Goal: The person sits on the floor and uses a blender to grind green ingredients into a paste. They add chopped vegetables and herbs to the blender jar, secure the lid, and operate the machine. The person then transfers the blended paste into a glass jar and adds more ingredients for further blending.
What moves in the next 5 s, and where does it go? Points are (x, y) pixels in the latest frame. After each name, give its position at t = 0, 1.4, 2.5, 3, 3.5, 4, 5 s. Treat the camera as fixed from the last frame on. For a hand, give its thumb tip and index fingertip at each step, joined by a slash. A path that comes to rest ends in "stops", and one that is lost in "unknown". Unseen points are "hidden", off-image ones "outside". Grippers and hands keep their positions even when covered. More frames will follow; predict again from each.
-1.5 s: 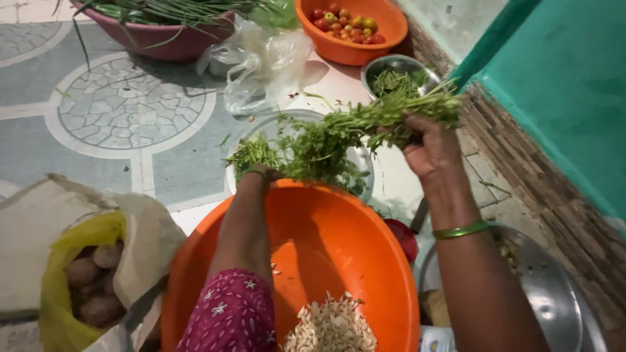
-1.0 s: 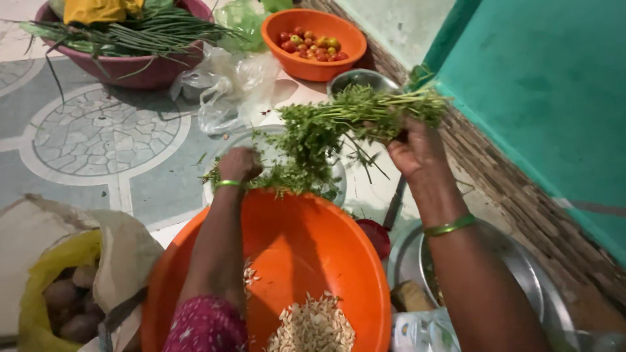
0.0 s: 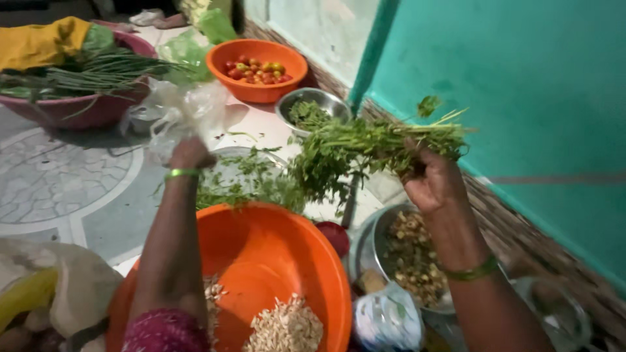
bunch of green coriander: (370, 149) outside outside outside outside outside outside
left hand: (229, 168)/(216, 148) outside (502, 326)/(501, 314) (508, 341)/(487, 326) outside outside (443, 349)/(446, 342)
right hand: (411, 141)/(409, 139) outside outside outside outside outside outside

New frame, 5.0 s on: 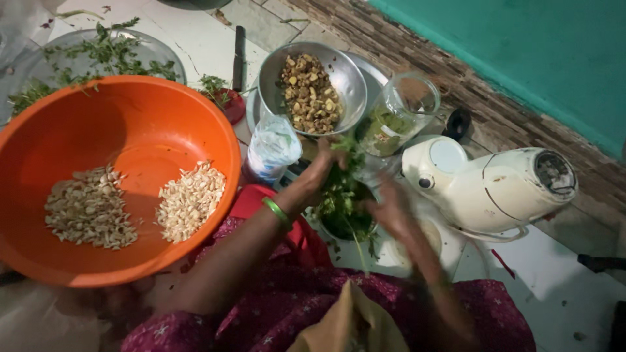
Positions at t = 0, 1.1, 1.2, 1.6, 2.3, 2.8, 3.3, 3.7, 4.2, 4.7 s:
bunch of green coriander: (340, 186) (363, 204) (367, 201) (359, 206) (347, 199) (351, 208) (348, 196) (347, 196) (351, 206) (352, 195)
left hand: (344, 157)/(346, 151) (370, 192)/(363, 186) (378, 184)/(379, 175) (341, 169)/(339, 165) (335, 215)/(335, 213) (344, 204)/(343, 200) (348, 223)/(344, 220) (344, 237)/(340, 235) (350, 223)/(348, 219) (342, 238)/(341, 222)
right hand: (358, 205)/(366, 167) (389, 188)/(388, 182) (396, 192)/(388, 191) (384, 200)/(384, 184) (350, 223)/(352, 222) (370, 209)/(369, 208) (368, 218)/(367, 215) (344, 213)/(344, 214) (366, 211)/(364, 209) (354, 203)/(352, 200)

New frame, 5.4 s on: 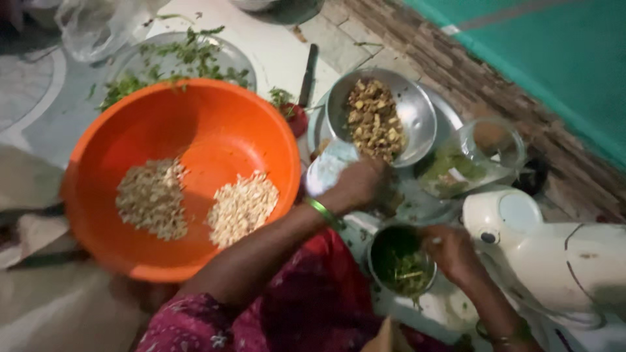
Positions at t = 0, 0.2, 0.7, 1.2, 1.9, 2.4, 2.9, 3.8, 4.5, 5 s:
large handful of chopped ginger: (374, 120) (374, 120) (388, 122) (389, 108) (455, 116) (400, 243) (402, 255) stops
small handful of chopped ginger: hidden hidden hidden hidden hidden hidden hidden hidden (387, 140) (411, 133)
left hand: (385, 182)/(382, 171) (380, 112)/(368, 95) (378, 113)/(364, 92) (380, 101)/(382, 100) (446, 106)/(452, 104) (394, 224)/(392, 224) (379, 237)/(384, 220) (382, 230)/(377, 210) (394, 214)/(388, 212) (385, 211)/(387, 194)
right hand: (427, 239)/(426, 229) (426, 169)/(427, 160) (420, 121)/(427, 126) (401, 102)/(394, 105) (484, 115)/(469, 106) (414, 246)/(413, 230) (390, 281)/(388, 277) (409, 245)/(399, 237) (366, 158)/(380, 132) (402, 130)/(406, 117)

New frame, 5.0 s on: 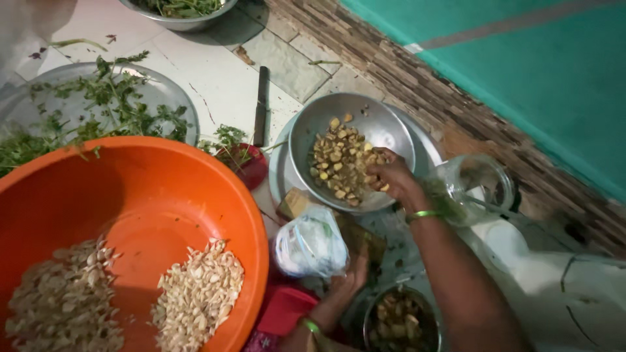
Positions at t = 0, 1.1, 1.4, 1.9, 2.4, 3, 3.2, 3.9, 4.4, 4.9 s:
small handful of chopped ginger: (378, 168) (403, 326) (393, 329) (393, 329) (393, 329) (393, 329) (393, 329) hidden hidden hidden
handful of peeled garlic cloves: (198, 295) (198, 295) (198, 295) (198, 295) (200, 287) (160, 284) (267, 290) (386, 334) (383, 345) (386, 345)
left hand: (358, 258)/(359, 238) (365, 268)/(371, 254) (365, 317)/(361, 292) (185, 338)/(174, 319) (174, 289)/(167, 275) (142, 277)/(152, 263) (246, 289)/(253, 270) (374, 316)/(383, 306) (370, 326)/(380, 296) (352, 307)/(357, 280)
right hand: (368, 168)/(370, 151) (402, 347)/(398, 310) outside/(390, 342) (347, 321)/(332, 309) (193, 261)/(203, 249) (161, 265)/(156, 261) (278, 277)/(270, 267) (401, 316)/(398, 304) (408, 339)/(402, 317) (409, 313)/(406, 308)

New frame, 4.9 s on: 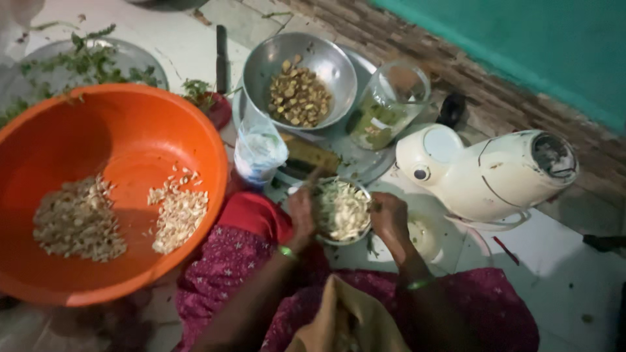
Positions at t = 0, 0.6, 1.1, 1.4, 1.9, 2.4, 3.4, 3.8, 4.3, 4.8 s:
handful of peeled garlic cloves: (179, 217) (179, 217) (179, 217) (179, 217) (189, 213) (177, 201) (355, 195) (358, 200) (353, 204) (351, 211)
left hand: (318, 189)/(322, 172) (332, 187)/(338, 175) (284, 213)/(288, 184) (172, 232)/(152, 214) (206, 233)/(184, 213) (205, 220)/(188, 206) (359, 212)/(348, 184) (356, 224)/(343, 182) (341, 217)/(345, 181) (330, 185)/(335, 169)
right hand: (376, 202)/(374, 199) (383, 201)/(379, 196) (327, 207)/(338, 173) (333, 191)/(349, 159) (214, 228)/(200, 197) (172, 205)/(180, 204) (365, 211)/(357, 180) (364, 218)/(361, 187) (374, 213)/(355, 187) (363, 188)/(360, 172)

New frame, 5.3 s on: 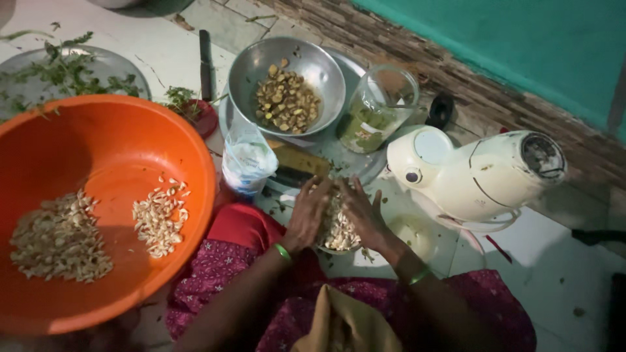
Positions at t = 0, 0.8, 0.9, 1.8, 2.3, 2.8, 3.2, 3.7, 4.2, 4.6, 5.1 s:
steel blender jar: (338, 221) (331, 215) (338, 219) (615, 140) (615, 139) outside outside (625, 125) (601, 137) (594, 139) (615, 143)
handful of peeled garlic cloves: (338, 221) (334, 197) (343, 197) outside outside outside outside outside outside (619, 102) outside
left hand: (330, 200)/(332, 177) (322, 194)/(312, 170) (329, 186)/(317, 163) outside outside outside (618, 75)/(608, 84) outside outside (594, 64)/(600, 76) (598, 91)/(583, 86)
right hand: (341, 212)/(337, 182) (336, 260)/(329, 191) (342, 261)/(338, 189) (613, 154)/outside (602, 162)/outside outside/(624, 80) outside outside/(610, 73) (585, 125)/outside (573, 109)/outside outside

